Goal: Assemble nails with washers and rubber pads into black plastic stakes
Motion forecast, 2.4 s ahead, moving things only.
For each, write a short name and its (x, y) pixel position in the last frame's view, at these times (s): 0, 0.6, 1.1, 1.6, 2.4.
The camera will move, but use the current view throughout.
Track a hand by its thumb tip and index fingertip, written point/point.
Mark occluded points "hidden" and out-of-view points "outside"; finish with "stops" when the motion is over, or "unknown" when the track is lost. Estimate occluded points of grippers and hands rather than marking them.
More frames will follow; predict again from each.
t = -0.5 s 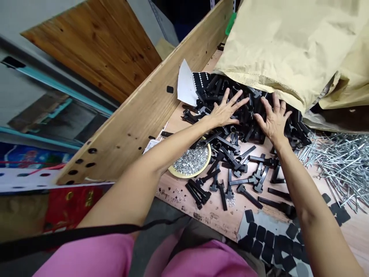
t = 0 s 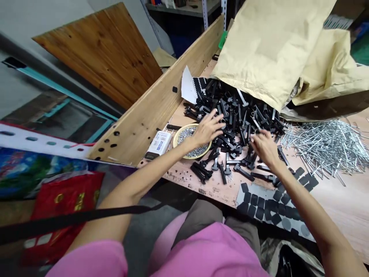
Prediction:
left hand: (222, 132)/(226, 125) (224, 177)/(223, 177) (223, 174)/(227, 173) (184, 173)/(182, 167) (176, 183)/(187, 173)
right hand: (249, 140)/(248, 134) (244, 163)/(241, 154) (238, 152)/(239, 150) (235, 151)/(232, 149) (200, 173)/(202, 160)

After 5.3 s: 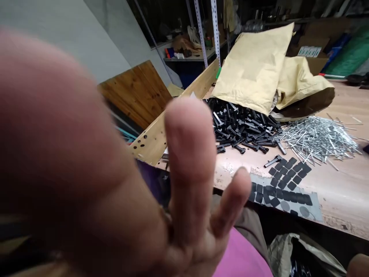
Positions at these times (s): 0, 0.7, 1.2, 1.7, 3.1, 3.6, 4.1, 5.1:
bunch of black plastic stakes: hidden hidden hidden (178, 152) (254, 166) (230, 159) (243, 166) (238, 170)

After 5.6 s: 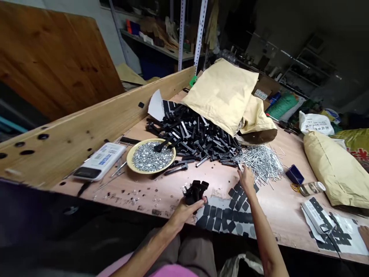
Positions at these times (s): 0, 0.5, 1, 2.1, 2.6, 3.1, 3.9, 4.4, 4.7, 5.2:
bunch of black plastic stakes: (195, 192) (208, 190) (213, 189) (221, 202) (222, 205) (224, 200) (229, 198) (225, 197) (230, 200) (227, 190)
left hand: (206, 201)/(204, 200) (220, 196)/(217, 195) (223, 197)/(222, 197) (225, 210)/(224, 204) (227, 210)/(225, 205) (230, 202)/(226, 196) (226, 205)/(228, 203) (230, 209)/(229, 205) (238, 205)/(235, 201) (232, 198)/(230, 194)
right hand: (237, 170)/(237, 167) (243, 169)/(242, 171) (254, 177)/(250, 177) (238, 201)/(236, 200) (244, 198)/(242, 190) (255, 179)/(251, 180) (251, 188)/(248, 189) (267, 182)/(264, 181) (260, 181)/(258, 183) (262, 180)/(266, 174)

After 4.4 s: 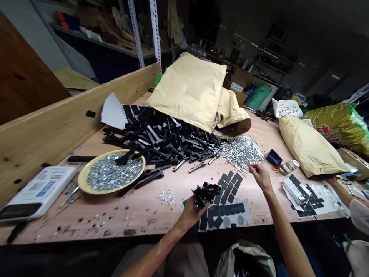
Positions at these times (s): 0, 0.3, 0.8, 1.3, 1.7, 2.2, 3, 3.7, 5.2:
bunch of black plastic stakes: (205, 195) (210, 197) (208, 188) (213, 194) (211, 193) (208, 192) (215, 192) (212, 195) (211, 184)
silver nail: hidden hidden (247, 168) (226, 185) hidden hidden hidden hidden hidden
silver nail: hidden hidden hidden hidden hidden hidden (228, 176) (214, 184) hidden
left hand: (211, 205)/(211, 201) (218, 199)/(217, 196) (213, 193)/(212, 190) (216, 203)/(216, 194) (215, 200)/(213, 196) (217, 197)/(215, 202) (214, 201)/(215, 193) (207, 199)/(214, 193) (213, 195)/(216, 187)
right hand: (246, 169)/(244, 170) (243, 170)/(242, 172) (242, 169)/(246, 162) (227, 185)/(233, 179) (236, 183)/(233, 180) (240, 171)/(236, 173) (228, 180)/(231, 178) (216, 185)/(215, 186) (216, 182)/(210, 180)

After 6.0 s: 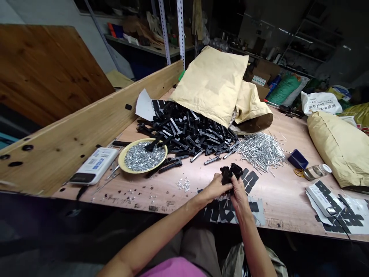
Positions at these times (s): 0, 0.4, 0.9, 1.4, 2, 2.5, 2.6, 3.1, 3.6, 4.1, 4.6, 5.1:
bunch of black plastic stakes: (231, 174) (227, 172) (221, 172) (216, 169) stops
black plastic stake with nail: hidden hidden hidden hidden (209, 235) (163, 234) (152, 237) (159, 216) (180, 201) (187, 202) (193, 206) (202, 207)
small silver washer: hidden hidden hidden hidden hidden hidden hidden (185, 177) (193, 187) (197, 191) (200, 201) hidden
left hand: (234, 186)/(232, 178) (233, 176)/(230, 175) (223, 176)/(220, 175) (223, 167)/(220, 172) (223, 223)/(224, 212) (178, 220)/(179, 224) (172, 211)/(175, 213) (172, 193)/(178, 187) (188, 190)/(196, 189) (195, 195)/(200, 193) (200, 207)/(205, 206) (202, 209)/(208, 204)
right hand: (230, 172)/(229, 168) (228, 172)/(226, 171) (224, 173)/(223, 175) (221, 174)/(225, 166) (227, 210)/(226, 205) (193, 197)/(191, 194) (191, 183)/(188, 181) (188, 175)/(186, 178) (194, 186)/(198, 184) (200, 195)/(196, 193) (204, 202)/(200, 202) (209, 203)/(204, 205)

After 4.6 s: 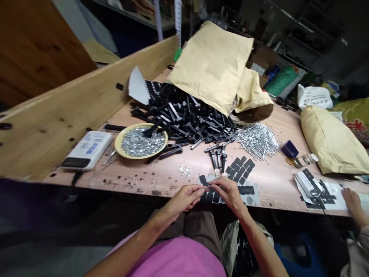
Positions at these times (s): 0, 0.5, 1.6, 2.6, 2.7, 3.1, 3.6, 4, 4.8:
black plastic stake with nail: (202, 189) (209, 191) (218, 189) (221, 192) (222, 193) (221, 194) (220, 189) (224, 191) (227, 189)
left hand: (210, 190)/(212, 190) (209, 192)/(215, 188) (222, 192)/(225, 191) (224, 193)/(229, 194) (223, 194)/(229, 193) (224, 194)/(229, 196) (220, 191)/(226, 187) (223, 195)/(230, 191) (231, 189)/(231, 190)
right hand: (214, 186)/(208, 186) (217, 187)/(211, 189) (226, 189)/(222, 188) (230, 192)/(224, 189) (230, 192)/(225, 189) (230, 192)/(225, 190) (230, 187)/(226, 190) (231, 187)/(234, 198) (237, 184)/(236, 189)

